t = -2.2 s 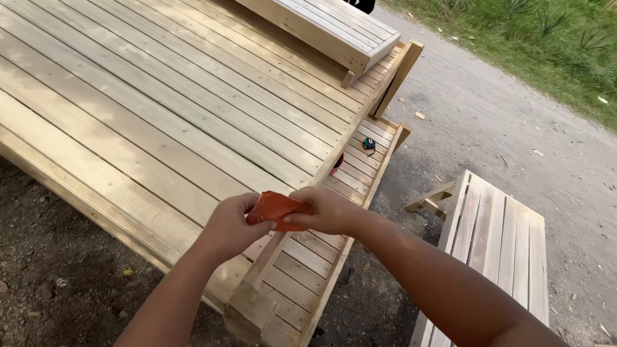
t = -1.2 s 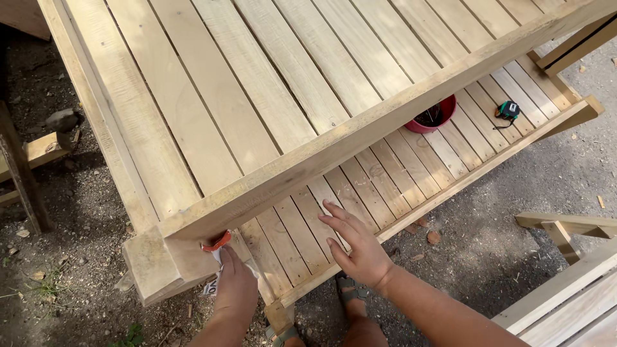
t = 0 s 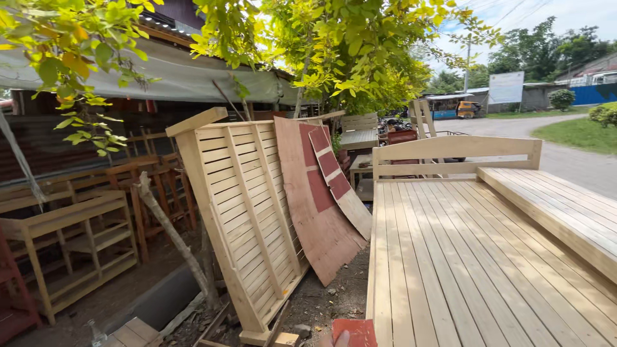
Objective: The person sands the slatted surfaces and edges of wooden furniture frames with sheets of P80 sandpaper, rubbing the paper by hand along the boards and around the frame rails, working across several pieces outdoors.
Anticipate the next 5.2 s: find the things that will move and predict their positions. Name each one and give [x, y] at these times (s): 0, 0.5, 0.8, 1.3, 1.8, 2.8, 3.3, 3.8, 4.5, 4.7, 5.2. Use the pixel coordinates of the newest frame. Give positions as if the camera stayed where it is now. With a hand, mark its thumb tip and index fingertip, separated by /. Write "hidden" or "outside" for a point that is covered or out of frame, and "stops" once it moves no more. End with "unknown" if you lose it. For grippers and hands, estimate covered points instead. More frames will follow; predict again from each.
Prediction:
torn orange sandpaper sheet with white printed back: [353, 334] outside outside outside outside outside outside outside outside outside outside
left hand: [345, 305]/[358, 307] outside outside outside outside outside outside outside outside outside outside

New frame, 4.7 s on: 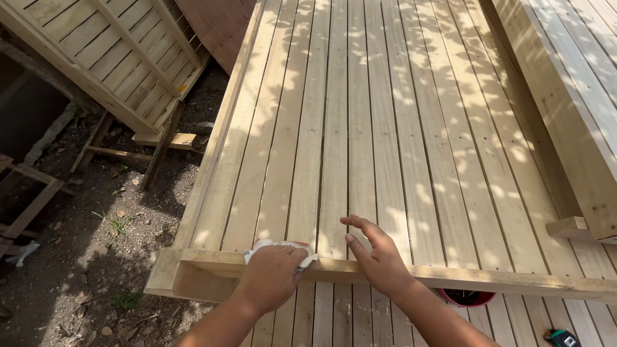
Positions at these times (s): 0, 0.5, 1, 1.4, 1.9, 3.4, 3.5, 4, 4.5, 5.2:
torn orange sandpaper sheet with white printed back: [280, 250] [223, 238] [216, 238] [227, 209] [235, 128] [406, 260] [376, 260] [262, 193] [408, 222] [286, 178]
left hand: [300, 270]/[299, 260] [245, 255]/[253, 249] [242, 247]/[239, 252] [220, 177]/[233, 188] [230, 151]/[236, 144] [390, 291]/[420, 302] [339, 278]/[374, 295] [243, 215]/[248, 224] [381, 240]/[408, 257] [273, 196]/[280, 206]
right hand: [348, 236]/[343, 220] [337, 225]/[337, 210] [332, 229]/[340, 220] [257, 223]/[265, 211] [298, 226]/[310, 222] [305, 253]/[345, 276] [309, 253]/[350, 276] [320, 250]/[351, 280] [335, 253]/[363, 282] [343, 253]/[370, 276]

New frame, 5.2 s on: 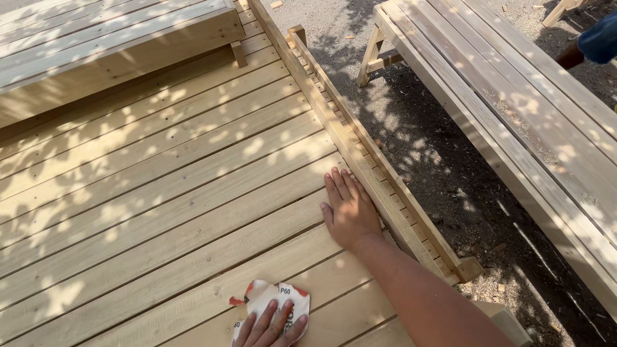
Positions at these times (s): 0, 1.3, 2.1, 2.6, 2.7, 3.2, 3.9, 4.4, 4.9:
torn orange sandpaper sheet with white printed back: [272, 310] [258, 329] [287, 160] [233, 313] [230, 270] [223, 151] [213, 333] [179, 151] [224, 346]
left hand: [298, 315]/[310, 292] [297, 299]/[308, 274] [308, 180]/[313, 157] [270, 290]/[273, 261] [262, 280]/[263, 248] [253, 158]/[253, 138] [250, 322]/[249, 296] [209, 154]/[211, 129] [262, 334]/[266, 306]
right hand: [321, 201]/[327, 170] [322, 205]/[329, 175] [325, 209]/[330, 181] [309, 205]/[329, 173] [304, 205]/[327, 173] [304, 203]/[325, 165] [293, 206]/[314, 173] [306, 220]/[324, 182] [293, 215]/[313, 178]

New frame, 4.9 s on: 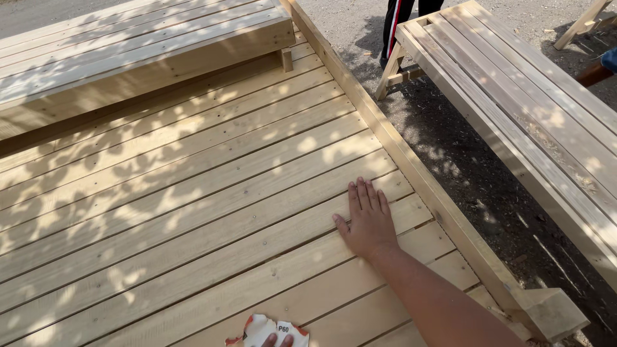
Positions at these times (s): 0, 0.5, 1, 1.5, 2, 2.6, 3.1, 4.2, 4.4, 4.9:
torn orange sandpaper sheet with white printed back: [273, 334] [284, 187] [244, 299] [341, 263] [362, 222] outside [444, 274] outside [354, 304] outside
left hand: [307, 326]/[313, 297] [307, 201]/[312, 175] [268, 321]/[279, 300] [350, 299]/[365, 285] [384, 245]/[395, 224] outside [509, 334]/[498, 305] outside outside/[396, 345] outside
right hand: [334, 213]/[353, 177] [357, 242]/[371, 207] [399, 247]/[404, 218] [414, 244]/[419, 216] [442, 256]/[431, 234] [462, 256]/[441, 235] [480, 257]/[458, 235] [341, 255]/[327, 244] [356, 242]/[345, 231] [279, 279]/[293, 258]

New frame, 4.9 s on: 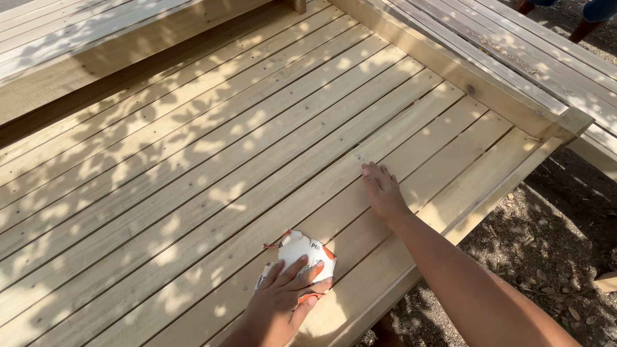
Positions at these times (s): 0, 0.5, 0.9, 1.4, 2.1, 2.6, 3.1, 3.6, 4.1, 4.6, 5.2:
torn orange sandpaper sheet with white printed back: [299, 262] [260, 287] [275, 129] [264, 273] [243, 132] [250, 245] [230, 162] [233, 211] [238, 236] [186, 137] [261, 248]
left hand: [315, 299]/[330, 280] [282, 310]/[295, 280] [303, 130]/[304, 108] [292, 293]/[300, 263] [270, 133]/[271, 112] [285, 238]/[287, 216] [262, 170]/[260, 143] [261, 223]/[266, 195] [267, 243]/[272, 213] [218, 134]/[217, 114] [281, 248]/[291, 227]
right hand: [357, 162]/[355, 155] [336, 197]/[351, 169] [321, 190]/[335, 161] [324, 185]/[338, 156] [325, 189]/[337, 159] [318, 182]/[335, 154] [303, 184]/[332, 159] [308, 182]/[335, 158] stops

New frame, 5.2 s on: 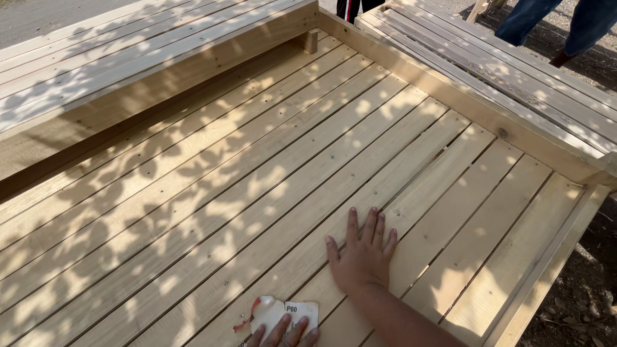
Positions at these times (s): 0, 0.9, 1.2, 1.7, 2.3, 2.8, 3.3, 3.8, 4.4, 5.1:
torn orange sandpaper sheet with white printed back: [283, 321] [337, 299] [344, 317] [330, 226] [296, 137] [299, 131] [341, 220] [287, 142] [318, 171] [395, 121]
left hand: [306, 318]/[317, 293] [372, 344]/[370, 294] [294, 302]/[286, 272] [281, 240]/[261, 214] [273, 235]/[253, 210] [272, 233]/[251, 209] [271, 234]/[249, 209] [272, 237]/[250, 213] [273, 234]/[251, 211] [248, 242]/[234, 225]
right hand: [330, 238]/[356, 208] [384, 231]/[373, 217] [329, 340]/[359, 296] [319, 242]/[336, 199] [293, 170]/[300, 133] [324, 146]/[316, 141] [362, 258]/[346, 236] [283, 166]/[270, 149] [315, 204]/[301, 181] [375, 134]/[367, 116]

